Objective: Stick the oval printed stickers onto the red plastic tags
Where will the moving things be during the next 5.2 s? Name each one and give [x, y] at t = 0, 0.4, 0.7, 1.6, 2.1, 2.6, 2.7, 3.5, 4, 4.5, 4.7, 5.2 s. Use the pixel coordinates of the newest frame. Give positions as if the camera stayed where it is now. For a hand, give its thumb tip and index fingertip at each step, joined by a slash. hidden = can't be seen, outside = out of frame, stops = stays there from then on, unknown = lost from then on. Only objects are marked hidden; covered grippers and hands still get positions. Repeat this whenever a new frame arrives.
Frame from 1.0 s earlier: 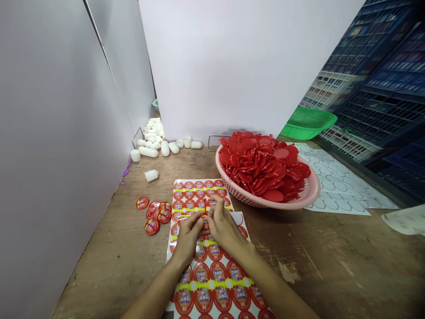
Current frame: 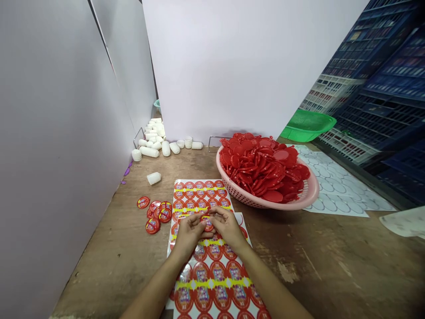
sheet of oval stickers: [217, 275] [217, 275] [217, 275] [224, 268] [220, 268] stops
red plastic tag: [208, 225] [206, 227] [207, 228] [164, 216] stops
red plastic tag: hidden hidden hidden hidden [231, 198] [188, 213] [188, 213] [189, 214] [200, 211] [198, 223] [201, 221] [201, 221]
oval printed sticker: hidden hidden hidden hidden hidden hidden hidden [211, 210] [215, 197] [211, 215] [207, 227] [201, 221]
left hand: [212, 222]/[208, 215] [209, 219]/[209, 219] [213, 222]/[210, 222] [197, 220]/[204, 216] [205, 220]/[211, 223] [193, 211]/[191, 215] [193, 212]/[190, 215] [189, 211]/[189, 215] [179, 209]/[194, 213] [197, 214]/[200, 212] stops
right hand: [207, 218]/[207, 214] [209, 221]/[203, 221] [207, 223]/[207, 221] [255, 184]/[263, 178] [242, 199]/[243, 194] [211, 213]/[207, 212] [210, 214]/[206, 213] [214, 216]/[211, 217] [207, 206]/[221, 197] [219, 217]/[220, 220] [209, 220]/[207, 208] [207, 216]/[207, 202]

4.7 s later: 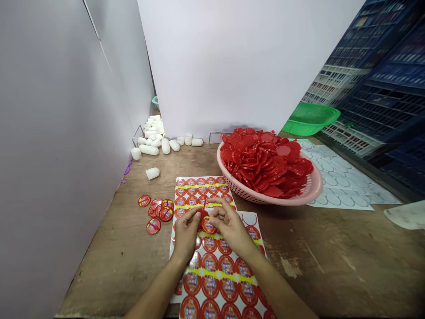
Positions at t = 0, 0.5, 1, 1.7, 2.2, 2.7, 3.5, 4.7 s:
red plastic tag: [203, 219] [202, 218] [202, 217] [202, 218] [201, 223] [186, 213] [170, 215] [170, 215]
red plastic tag: hidden hidden hidden hidden hidden hidden [229, 197] [184, 218]
oval printed sticker: [209, 224] [203, 218] [202, 217] [202, 217] hidden hidden hidden hidden
left hand: [203, 212]/[204, 208] [200, 213]/[202, 207] [201, 214]/[202, 209] [203, 213]/[202, 209] [205, 215]/[204, 214] [186, 206]/[187, 203] [206, 221]/[201, 204] [190, 213]/[186, 210]
right hand: [211, 218]/[209, 205] [209, 213]/[208, 199] [209, 213]/[207, 198] [206, 213]/[206, 198] [205, 217]/[199, 219] [215, 213]/[212, 208] [247, 203]/[245, 208] [204, 209]/[199, 214]

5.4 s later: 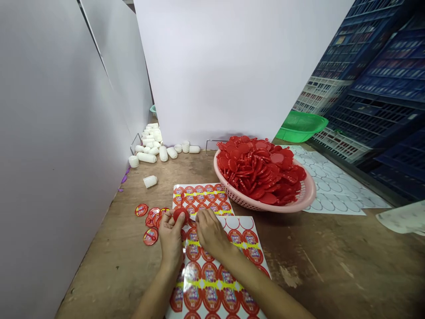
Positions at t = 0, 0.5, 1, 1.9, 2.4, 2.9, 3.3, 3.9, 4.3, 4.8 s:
red plastic tag: [181, 216] [194, 221] [197, 215] [202, 223] [196, 224] [196, 223] [196, 224] [197, 226] [199, 226] [200, 231]
oval printed sticker: hidden [207, 226] [222, 237] [229, 204] [211, 202] [196, 223] [196, 224] [197, 225] [199, 226] hidden
left hand: [184, 212]/[177, 212] [195, 216]/[189, 214] [197, 212]/[191, 207] [200, 220]/[202, 221] [196, 218]/[193, 214] [194, 220]/[193, 212] [193, 222]/[193, 214] [198, 221]/[196, 216] [204, 225]/[200, 220] [201, 222]/[201, 225]
right hand: [201, 224]/[195, 224] [212, 222]/[216, 222] [217, 228]/[219, 219] [231, 217]/[231, 212] [211, 212]/[211, 205] [198, 217]/[202, 226] [199, 219]/[203, 228] [200, 221]/[205, 229] [206, 219]/[200, 215] [202, 224]/[196, 226]

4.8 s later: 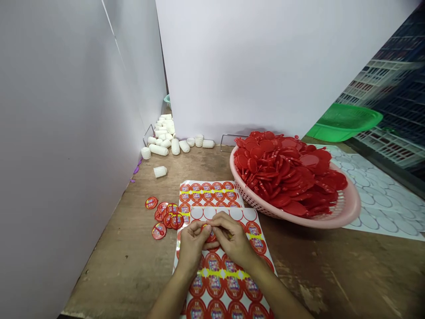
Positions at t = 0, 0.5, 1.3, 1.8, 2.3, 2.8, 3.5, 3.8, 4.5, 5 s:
sheet of oval stickers: [227, 262] [227, 262] [209, 298] [217, 196] [202, 212] [215, 299] [221, 279] [215, 282] stops
red plastic tag: [210, 234] [178, 221] hidden hidden hidden hidden hidden hidden hidden hidden
red plastic tag: hidden hidden hidden hidden hidden hidden [277, 191] [287, 191] [208, 229] [201, 223]
left hand: [211, 225]/[211, 227] [183, 216]/[183, 211] [196, 227]/[178, 242] [134, 232]/[89, 188] [134, 257]/[134, 225] [142, 265]/[141, 275] [217, 243]/[224, 241] [218, 244]/[224, 243] [212, 228]/[209, 224] [206, 222]/[204, 219]
right hand: [213, 227]/[206, 227] [219, 220]/[215, 215] [236, 212]/[221, 197] [304, 209]/[281, 187] [278, 254]/[262, 229] [277, 281]/[297, 281] [272, 189]/[270, 192] [299, 196]/[298, 196] [236, 245]/[228, 243] [232, 243]/[224, 249]

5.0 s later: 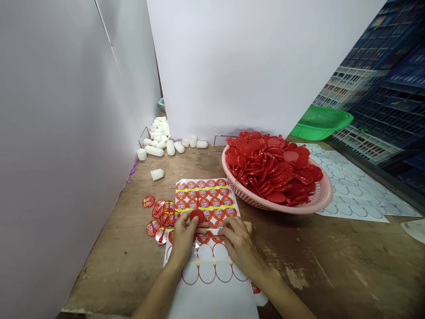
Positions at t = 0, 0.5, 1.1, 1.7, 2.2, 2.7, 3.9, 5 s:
red plastic tag: [197, 217] [198, 217] [200, 219] [200, 220] [200, 220] [202, 221] [172, 214] [173, 219]
oval printed sticker: [216, 235] [198, 218] [200, 219] [200, 220] [200, 220] [202, 221] hidden hidden
left hand: [201, 215]/[200, 213] [199, 216]/[198, 206] [196, 216]/[199, 208] [199, 217]/[200, 210] [202, 217]/[202, 211] [204, 225]/[203, 209] [170, 206]/[171, 203] [207, 230]/[212, 230]
right hand: [225, 234]/[219, 239] [203, 214]/[209, 200] [204, 215]/[210, 204] [205, 217]/[210, 205] [207, 216]/[206, 204] [206, 220]/[201, 208] [217, 237]/[216, 238] [270, 182]/[266, 180]

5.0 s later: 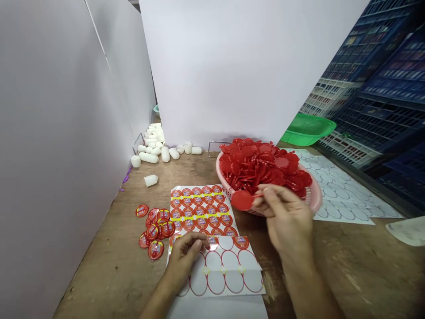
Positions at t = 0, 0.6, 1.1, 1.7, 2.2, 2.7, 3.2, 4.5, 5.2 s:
red plastic tag: [242, 200] [195, 228] [198, 231] [198, 228] [202, 238] [192, 228] [198, 234] [200, 235] [201, 236]
oval printed sticker: [241, 242] [241, 242] [241, 242] [236, 241] [204, 201] [211, 213] [204, 231] [199, 235] [200, 236]
left hand: [203, 240]/[208, 239] [197, 231]/[202, 230] [200, 233]/[201, 239] [200, 230]/[201, 234] [201, 234]/[206, 239] [193, 228]/[192, 227] [197, 230]/[193, 226] [196, 229]/[200, 224] [201, 232]/[199, 225]
right hand: [263, 189]/[259, 187] [211, 251]/[204, 245] [242, 241]/[240, 242] [241, 236]/[239, 243] [204, 231]/[201, 206] [204, 228]/[212, 213] [209, 225]/[207, 226] [208, 227]/[207, 216] [207, 229]/[206, 219]

